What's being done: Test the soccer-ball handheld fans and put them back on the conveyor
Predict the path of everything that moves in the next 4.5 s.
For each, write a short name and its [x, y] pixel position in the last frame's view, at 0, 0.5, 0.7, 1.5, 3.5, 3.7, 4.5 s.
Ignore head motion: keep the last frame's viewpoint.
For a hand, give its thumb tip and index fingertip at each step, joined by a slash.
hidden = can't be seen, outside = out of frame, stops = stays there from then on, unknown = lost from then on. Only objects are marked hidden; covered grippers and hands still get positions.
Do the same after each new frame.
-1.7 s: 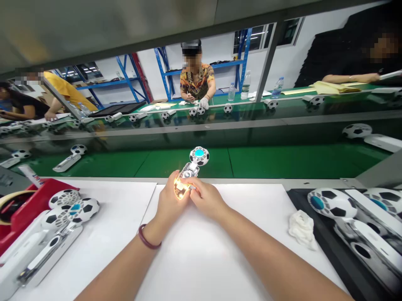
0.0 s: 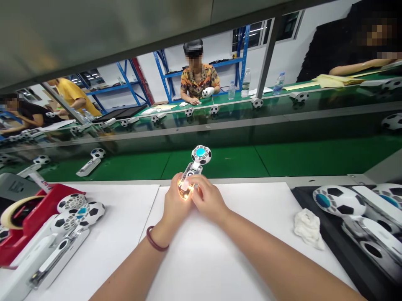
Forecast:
soccer-ball handheld fan: [194, 169] [202, 169] [202, 170] [199, 171] hidden [194, 158] [186, 183]
left hand: [193, 189]/[182, 175] [195, 191]/[190, 175] [195, 191]/[191, 175] [200, 197]/[192, 174] [183, 199]/[195, 183] [199, 233]/[205, 194] [197, 214]/[202, 189]
right hand: [196, 191]/[188, 183] [194, 183]/[194, 170] [193, 184]/[195, 172] [199, 192]/[198, 172] unknown

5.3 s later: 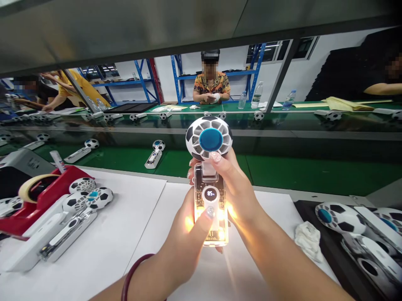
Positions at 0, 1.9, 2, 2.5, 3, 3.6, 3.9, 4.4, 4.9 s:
soccer-ball handheld fan: [210, 177] hidden hidden outside stops
soccer-ball handheld fan: [155, 154] [155, 154] [155, 154] [155, 154] [181, 156] [185, 176] [195, 179] stops

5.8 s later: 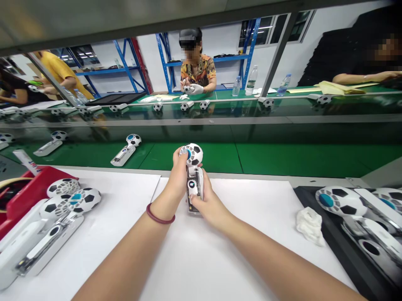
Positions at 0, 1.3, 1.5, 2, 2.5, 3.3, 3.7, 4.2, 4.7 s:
soccer-ball handheld fan: [194, 177] [232, 155] [238, 148] [250, 132] [260, 119] [284, 125] stops
soccer-ball handheld fan: [127, 149] [127, 149] [127, 149] [127, 149] [160, 145] [221, 155] [224, 161] [227, 167] [226, 166]
left hand: [185, 150]/[185, 148] [218, 195]/[214, 146] [87, 150]/[119, 110] [116, 124]/[131, 128] [161, 156]/[155, 154] [225, 167]/[216, 162] [229, 170]/[223, 164] [233, 174]/[223, 168] [232, 173]/[223, 167]
right hand: [191, 197]/[201, 167] [217, 169]/[211, 156] unknown

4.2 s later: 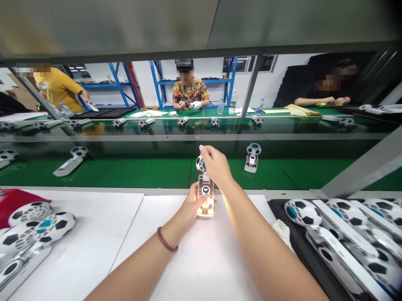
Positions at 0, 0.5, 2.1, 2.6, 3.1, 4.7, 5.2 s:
soccer-ball handheld fan: [205, 186] [204, 185] [203, 167] hidden hidden [224, 158] [224, 158]
soccer-ball handheld fan: [71, 161] [71, 161] [71, 161] [71, 161] [71, 161] [71, 161] [152, 158]
left hand: [211, 192]/[204, 186] [210, 192]/[204, 185] [189, 185]/[189, 175] [179, 181]/[190, 183] [187, 185]/[192, 184] [146, 168]/[144, 162] [151, 159]/[151, 162]
right hand: [202, 146]/[199, 155] [203, 144]/[197, 151] [199, 167]/[199, 165] unknown

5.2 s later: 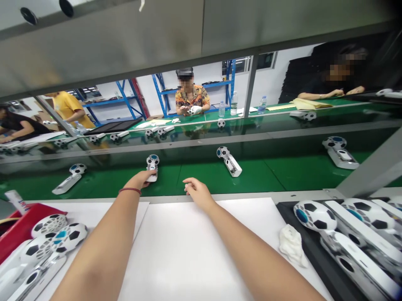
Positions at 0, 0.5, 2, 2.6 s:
soccer-ball handheld fan: [152, 167] [194, 186] [190, 187] [196, 191]
left hand: [155, 167]/[155, 170] [198, 198]/[193, 195] [194, 197]/[188, 185] [199, 205]/[195, 188]
right hand: [187, 186]/[183, 184] [195, 174]/[190, 167] [186, 183]/[184, 180] [191, 184]/[188, 183]

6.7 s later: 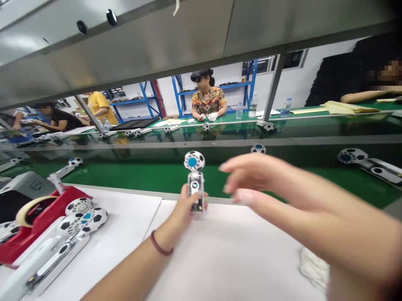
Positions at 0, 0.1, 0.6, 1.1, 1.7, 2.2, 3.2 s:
soccer-ball handheld fan: [195, 180] [207, 195] [211, 197] [207, 192] [206, 192] [207, 192] hidden
left hand: [200, 190]/[195, 186] [215, 204]/[206, 198] [215, 206]/[209, 200] [210, 202]/[204, 196] [207, 204]/[204, 195] [209, 211]/[205, 194] [212, 214]/[210, 192]
right hand: [238, 189]/[224, 165] [211, 178]/[200, 159] [219, 159]/[214, 154] [214, 178]/[204, 184] [207, 184]/[201, 183] [207, 185]/[201, 183] unknown

